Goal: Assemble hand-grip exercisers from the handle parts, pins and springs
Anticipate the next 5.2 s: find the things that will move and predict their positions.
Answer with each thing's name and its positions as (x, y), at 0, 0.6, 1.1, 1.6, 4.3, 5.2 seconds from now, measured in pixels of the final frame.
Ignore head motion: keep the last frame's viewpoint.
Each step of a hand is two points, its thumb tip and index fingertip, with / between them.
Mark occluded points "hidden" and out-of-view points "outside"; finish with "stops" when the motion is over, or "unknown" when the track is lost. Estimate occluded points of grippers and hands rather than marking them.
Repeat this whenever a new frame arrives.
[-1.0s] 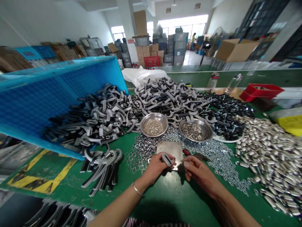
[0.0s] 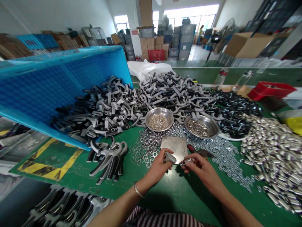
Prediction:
short grey and black grip handle: (170, 158) (176, 178) (145, 151) (168, 153) hidden (167, 162)
shiny metal spring: (188, 161) (180, 164) (145, 146) (168, 150) hidden (168, 160)
black adjustment screw: (181, 165) hidden hidden (175, 158) (179, 164) (177, 170)
left hand: (171, 164)/(172, 154) (182, 181)/(184, 171) (151, 148)/(150, 153) (172, 151)/(173, 152) unknown
right hand: (187, 162)/(186, 159) (178, 160)/(176, 162) (167, 143)/(168, 145) (177, 156)/(174, 157) (182, 173)/(180, 167) unknown

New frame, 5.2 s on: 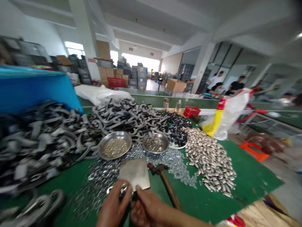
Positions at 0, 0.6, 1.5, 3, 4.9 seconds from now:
short grey and black grip handle: (123, 191) (124, 190) (121, 190) (126, 194) (134, 175)
shiny metal spring: (124, 188) (122, 185) (118, 185) (124, 189) hidden
left hand: (133, 185)/(131, 187) (127, 186)/(128, 191) (125, 185)/(125, 191) (129, 188)/(131, 189) (155, 140)/(156, 142)

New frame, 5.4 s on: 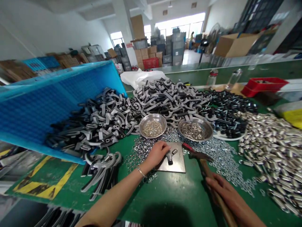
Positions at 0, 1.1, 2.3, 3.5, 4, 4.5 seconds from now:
wooden-handled claw hammer: (211, 181) (200, 166) (205, 170) stops
short grey and black grip handle: (169, 156) (169, 156) (170, 158) (178, 190) (182, 204) (169, 162)
long hooked grey and black grip handle: hidden hidden hidden (166, 186) (172, 205) (164, 150)
shiny metal spring: (174, 152) (173, 151) (182, 147) (177, 175) (187, 199) (179, 173)
left hand: (170, 147)/(168, 150) (173, 166)/(167, 142) (146, 104)/(146, 104) (171, 178)/(173, 181) unknown
right hand: (207, 180)/(205, 178) (189, 160)/(190, 165) (180, 147)/(179, 147) (176, 179)/(178, 184) (178, 195)/(174, 192) (197, 131)/(197, 133)

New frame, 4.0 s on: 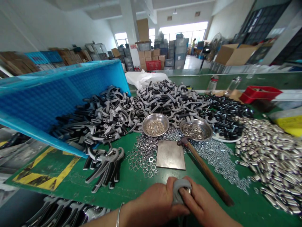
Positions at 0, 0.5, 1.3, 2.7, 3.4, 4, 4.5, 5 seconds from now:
wooden-handled claw hammer: (205, 169) (205, 169) (205, 169) hidden (198, 155) (213, 176) (199, 164) (199, 164)
short grey and black grip handle: (182, 197) (170, 160) (170, 160) (170, 160) (173, 157) (166, 162) (165, 161) (166, 156)
long hooked grey and black grip handle: (178, 189) (171, 142) (171, 142) (165, 143) (167, 145) (175, 157) (175, 159) (175, 161)
shiny metal spring: (188, 190) (181, 168) (174, 147) hidden hidden (172, 146) (168, 149) (169, 149)
small red-handled pick tool: (189, 145) (189, 145) (189, 145) (189, 145) (189, 145) (189, 145) (186, 144) (177, 138)
right hand: (180, 186)/(176, 184) (197, 131)/(197, 133) (200, 127)/(198, 127) (178, 145)/(180, 145) (189, 153)/(191, 155) (206, 162)/(207, 166) (191, 149)/(192, 148) (175, 139)/(177, 142)

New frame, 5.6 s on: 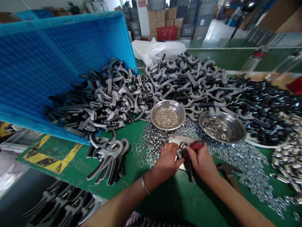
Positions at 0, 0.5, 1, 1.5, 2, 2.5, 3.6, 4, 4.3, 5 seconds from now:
wooden-handled claw hammer: (233, 183) (233, 183) (233, 183) (233, 183) (233, 183) (233, 183) (233, 183) (233, 183) (233, 183) (235, 191)
short grey and black grip handle: (179, 154) (178, 157) (176, 159) (176, 159) (176, 159) (177, 163) (176, 162) (177, 160) stops
small red-handled pick tool: (195, 146) (199, 137) hidden hidden hidden (203, 138) stops
left hand: (184, 159)/(182, 149) (181, 157)/(180, 147) (161, 116)/(162, 117) (163, 116)/(165, 116) (154, 155)/(153, 153) (183, 151)/(181, 151) (173, 159)/(185, 152) (167, 139)/(173, 135) (160, 121)/(161, 122) (162, 118)/(164, 117)
right hand: (188, 146)/(193, 146) (198, 142)/(202, 142) (171, 122)/(173, 123) (167, 121)/(168, 117) (187, 139)/(188, 141) (191, 153)/(192, 155) (185, 155)/(183, 155) (190, 161)/(182, 156) (203, 171)/(187, 161) (230, 189)/(225, 195)

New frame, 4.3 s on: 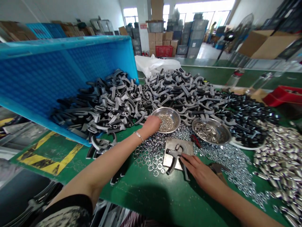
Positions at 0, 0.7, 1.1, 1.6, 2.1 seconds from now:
wooden-handled claw hammer: (222, 178) (220, 178) (211, 168) (220, 179) (218, 183)
left hand: (158, 124)/(160, 126) (160, 122)/(163, 121) (166, 124)/(166, 122) (177, 145)/(178, 145) (181, 142)/(179, 145)
right hand: (196, 169)/(183, 160) (217, 180)/(214, 187) (202, 165)/(200, 176) (215, 169)/(208, 177) (212, 172)/(204, 179)

